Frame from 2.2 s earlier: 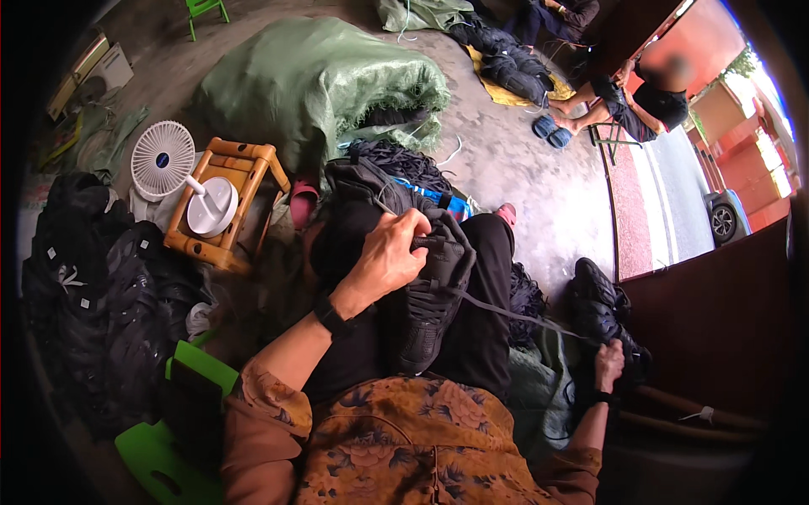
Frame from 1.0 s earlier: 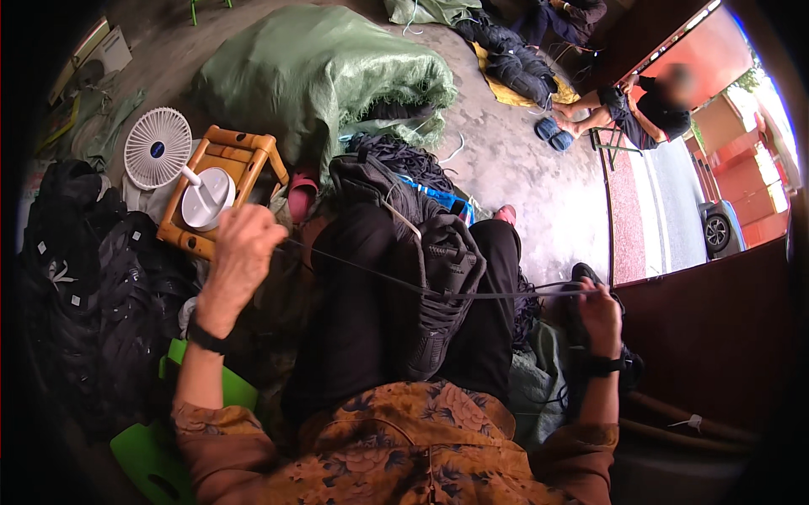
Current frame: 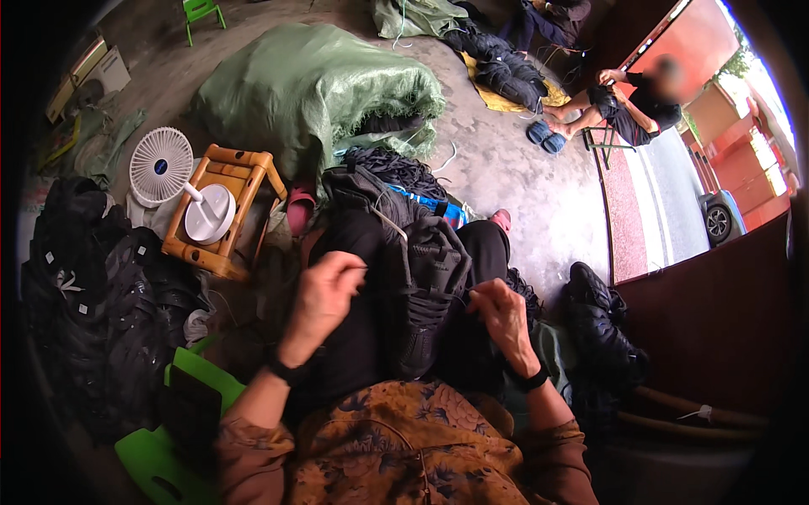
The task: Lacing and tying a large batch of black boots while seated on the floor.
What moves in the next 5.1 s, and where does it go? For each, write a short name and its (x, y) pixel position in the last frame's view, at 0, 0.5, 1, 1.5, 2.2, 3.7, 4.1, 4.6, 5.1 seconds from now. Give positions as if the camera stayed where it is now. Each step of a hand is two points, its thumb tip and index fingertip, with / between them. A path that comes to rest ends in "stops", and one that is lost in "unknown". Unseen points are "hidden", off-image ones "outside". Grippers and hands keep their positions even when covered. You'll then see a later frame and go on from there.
black shoelace: (427, 295) (427, 298) (428, 300) (438, 284) (481, 258) (438, 294) (438, 285) (507, 268) (551, 266)
left hand: (357, 271)/(358, 267) (394, 304)/(393, 298) (395, 285)/(391, 283) (399, 293)/(400, 293) (428, 289)/(435, 279) (416, 283)/(418, 271) (452, 265)/(445, 274) (407, 287)/(436, 271) (503, 289)/(525, 260)
right hand: (477, 294)/(474, 294) (462, 297)/(467, 299) (460, 301)/(461, 310) (463, 304)/(458, 280) (529, 224)/(521, 231) (452, 306)/(443, 299) (441, 294)/(429, 291) (740, 217)/(746, 207) unknown

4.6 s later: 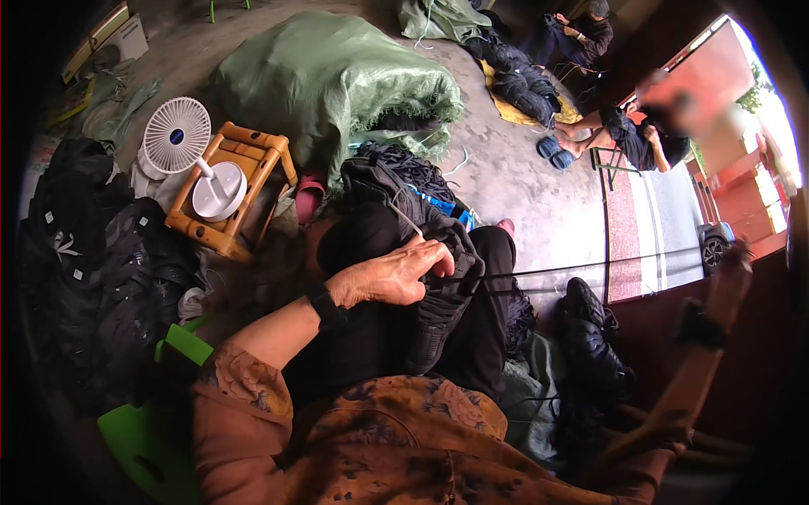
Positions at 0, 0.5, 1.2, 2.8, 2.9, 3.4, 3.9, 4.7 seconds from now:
black shoelace: (512, 274) (562, 273) (431, 287) (443, 295) (449, 291) (455, 279) (520, 268) (479, 277)
left hand: (415, 285)/(444, 272) (512, 292)/(533, 266) (185, 139)/(193, 129) (414, 280)/(415, 280) (412, 282)/(416, 277) (419, 278)/(423, 277) (422, 269)/(425, 270) (434, 269)/(434, 268)

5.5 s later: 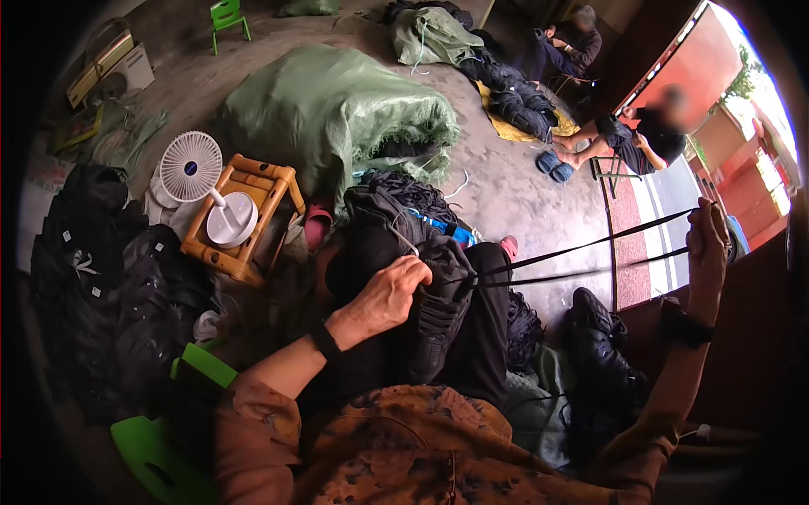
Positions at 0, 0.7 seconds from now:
left hand: (408, 287)/(427, 278) (428, 297)/(429, 292)
right hand: (711, 214)/(704, 200) (618, 218)/(607, 218)

